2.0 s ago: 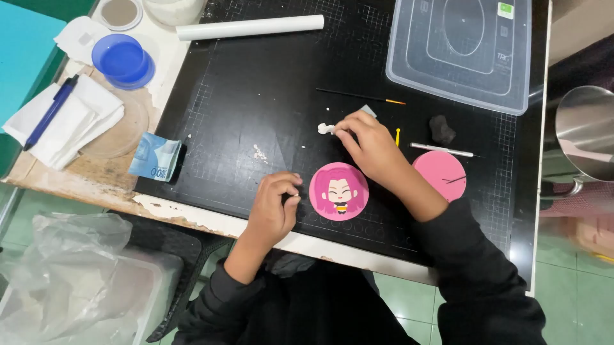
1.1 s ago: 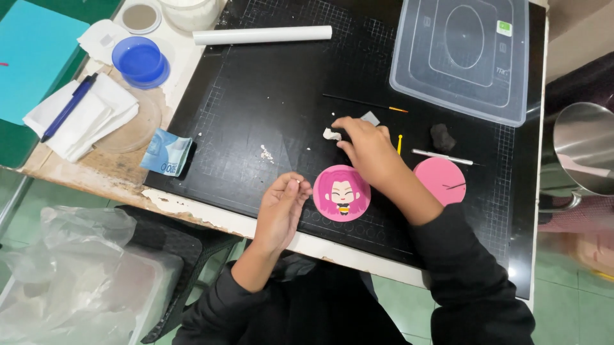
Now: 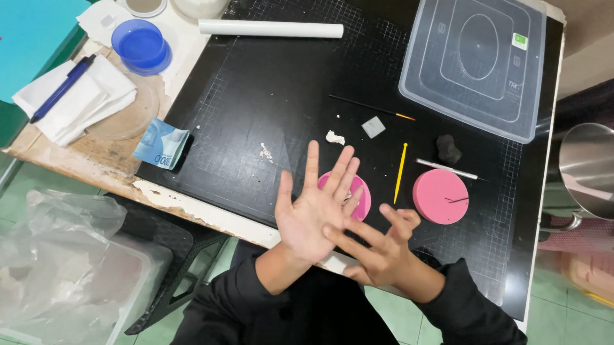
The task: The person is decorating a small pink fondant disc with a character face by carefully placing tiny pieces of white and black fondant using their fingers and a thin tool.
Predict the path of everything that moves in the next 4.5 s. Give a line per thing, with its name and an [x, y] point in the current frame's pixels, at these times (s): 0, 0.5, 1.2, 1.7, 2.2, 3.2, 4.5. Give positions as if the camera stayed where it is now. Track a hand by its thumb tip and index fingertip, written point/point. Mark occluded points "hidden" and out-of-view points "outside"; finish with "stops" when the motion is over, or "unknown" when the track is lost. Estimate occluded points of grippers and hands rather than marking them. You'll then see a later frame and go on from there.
left hand: [286, 171]/[315, 141] [294, 174]/[323, 147] [286, 176]/[316, 147] [290, 177]/[320, 150] [292, 178]/[322, 151] [290, 179]/[323, 152] [260, 263]/[259, 235]
right hand: [349, 277]/[328, 234] [346, 269]/[330, 223] [352, 287]/[327, 239] [351, 286]/[325, 243] [351, 280]/[324, 243] [331, 226]/[329, 221] [348, 209]/[339, 203]

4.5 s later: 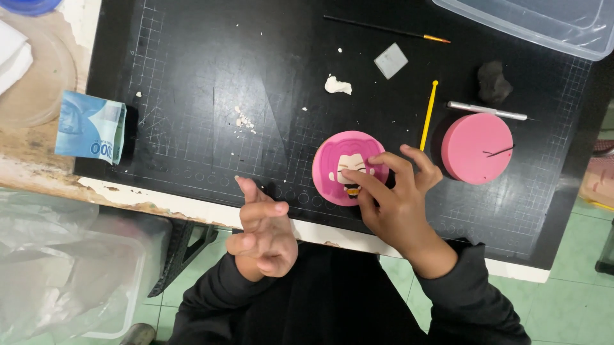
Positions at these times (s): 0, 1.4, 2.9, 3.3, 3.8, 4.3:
left hand: [258, 270]/[251, 242] [254, 264]/[251, 237] [252, 264]/[249, 237] [252, 264]/[250, 236] [318, 221]/[312, 190] [348, 211]/[333, 160]
right hand: [360, 181]/[348, 177] [372, 196]/[347, 179] [372, 204]/[345, 181] [373, 206]/[347, 181] [372, 200]/[349, 174] [372, 199]/[347, 177]

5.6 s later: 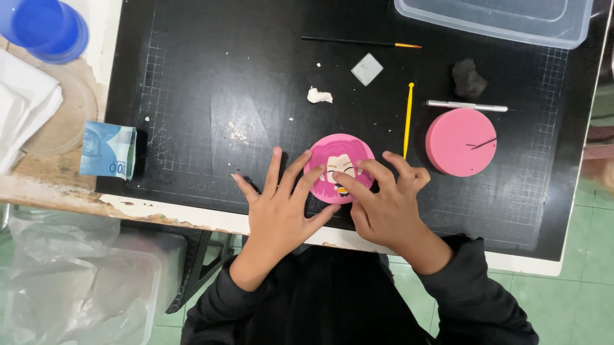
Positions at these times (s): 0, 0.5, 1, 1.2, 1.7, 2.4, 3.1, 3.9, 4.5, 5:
white fondant lump: [319, 97] [326, 95] [346, 107] [347, 108] [347, 108] [324, 92] [318, 95] stops
left hand: [336, 202]/[324, 167] [323, 113]/[332, 81] [345, 119]/[351, 104] [349, 117]/[353, 108] [348, 118]/[352, 116] [326, 95]/[327, 87] [301, 165]/[326, 138] [268, 156]/[301, 127] [271, 153]/[308, 123] [273, 150]/[309, 121]
right hand: [362, 198]/[337, 179] [365, 119]/[357, 112] [359, 108]/[356, 97] [359, 110]/[355, 107] [359, 110]/[353, 109] [371, 104]/[379, 95] [362, 176]/[354, 168] [359, 257]/[328, 217] [357, 251]/[327, 211] [358, 253]/[330, 212]

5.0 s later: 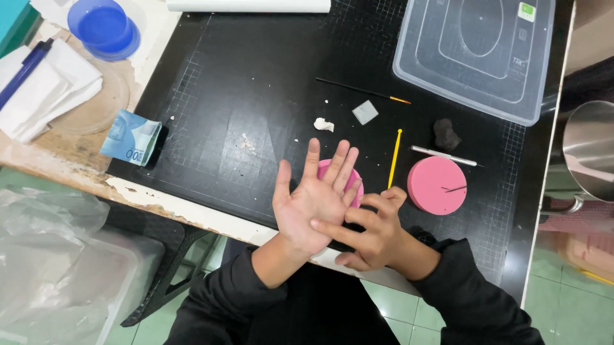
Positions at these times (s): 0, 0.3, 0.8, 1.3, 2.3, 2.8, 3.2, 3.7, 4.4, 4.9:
right hand: [341, 261]/[321, 223] [345, 252]/[326, 212] [346, 229]/[330, 204] [340, 241]/[321, 220] [341, 253]/[321, 226] [337, 259]/[317, 229] [341, 257]/[318, 230] [345, 252]/[324, 224] [343, 252]/[324, 223] [339, 275]/[320, 237]

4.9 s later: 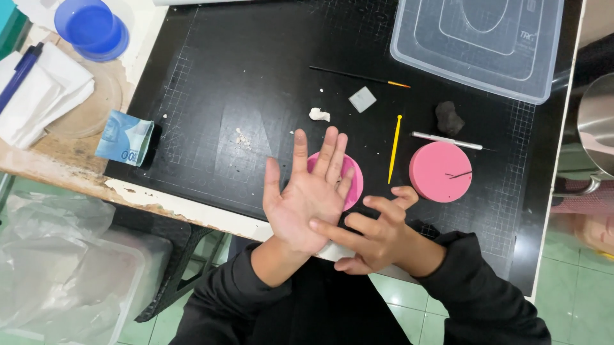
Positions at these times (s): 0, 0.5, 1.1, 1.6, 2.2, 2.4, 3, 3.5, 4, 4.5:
tiny white fondant piece: hidden hidden [322, 211] [322, 210] [322, 209] [321, 209] [348, 189] [344, 187] hidden hidden
left hand: [267, 159]/[300, 133] [271, 156]/[303, 131] [282, 157]/[316, 134] [274, 156]/[306, 131] [280, 159]/[314, 138] [277, 160]/[309, 138] [204, 193]/[219, 160] [204, 228]/[227, 203] [202, 225]/[221, 201] [201, 220]/[221, 194]
right hand: [337, 268]/[317, 231] [335, 270]/[319, 227] [330, 252]/[322, 200] [337, 242]/[319, 215] [337, 212]/[323, 201] [328, 211]/[323, 201] [352, 188]/[354, 185] [352, 188]/[350, 186] [363, 198]/[343, 188] [356, 193]/[343, 184]

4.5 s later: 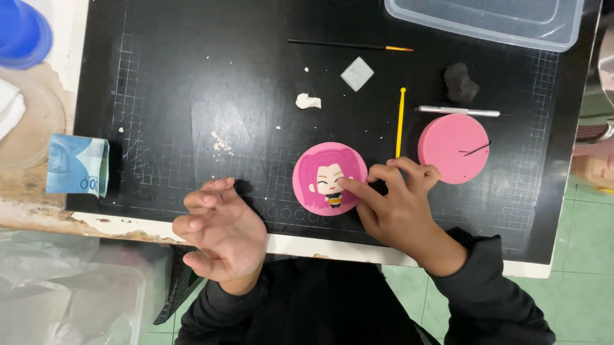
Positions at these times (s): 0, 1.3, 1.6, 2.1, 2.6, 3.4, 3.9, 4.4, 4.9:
left hand: [185, 257]/[202, 226] [275, 193]/[272, 181] [272, 192]/[269, 180] [272, 189]/[272, 178] stops
right hand: [360, 187]/[344, 182] [374, 195]/[344, 187] [376, 200]/[349, 187] [370, 203]/[346, 187] [373, 202]/[348, 186] [369, 205]/[345, 187] [354, 207]/[324, 189] [372, 203]/[347, 186] [371, 203]/[351, 188]

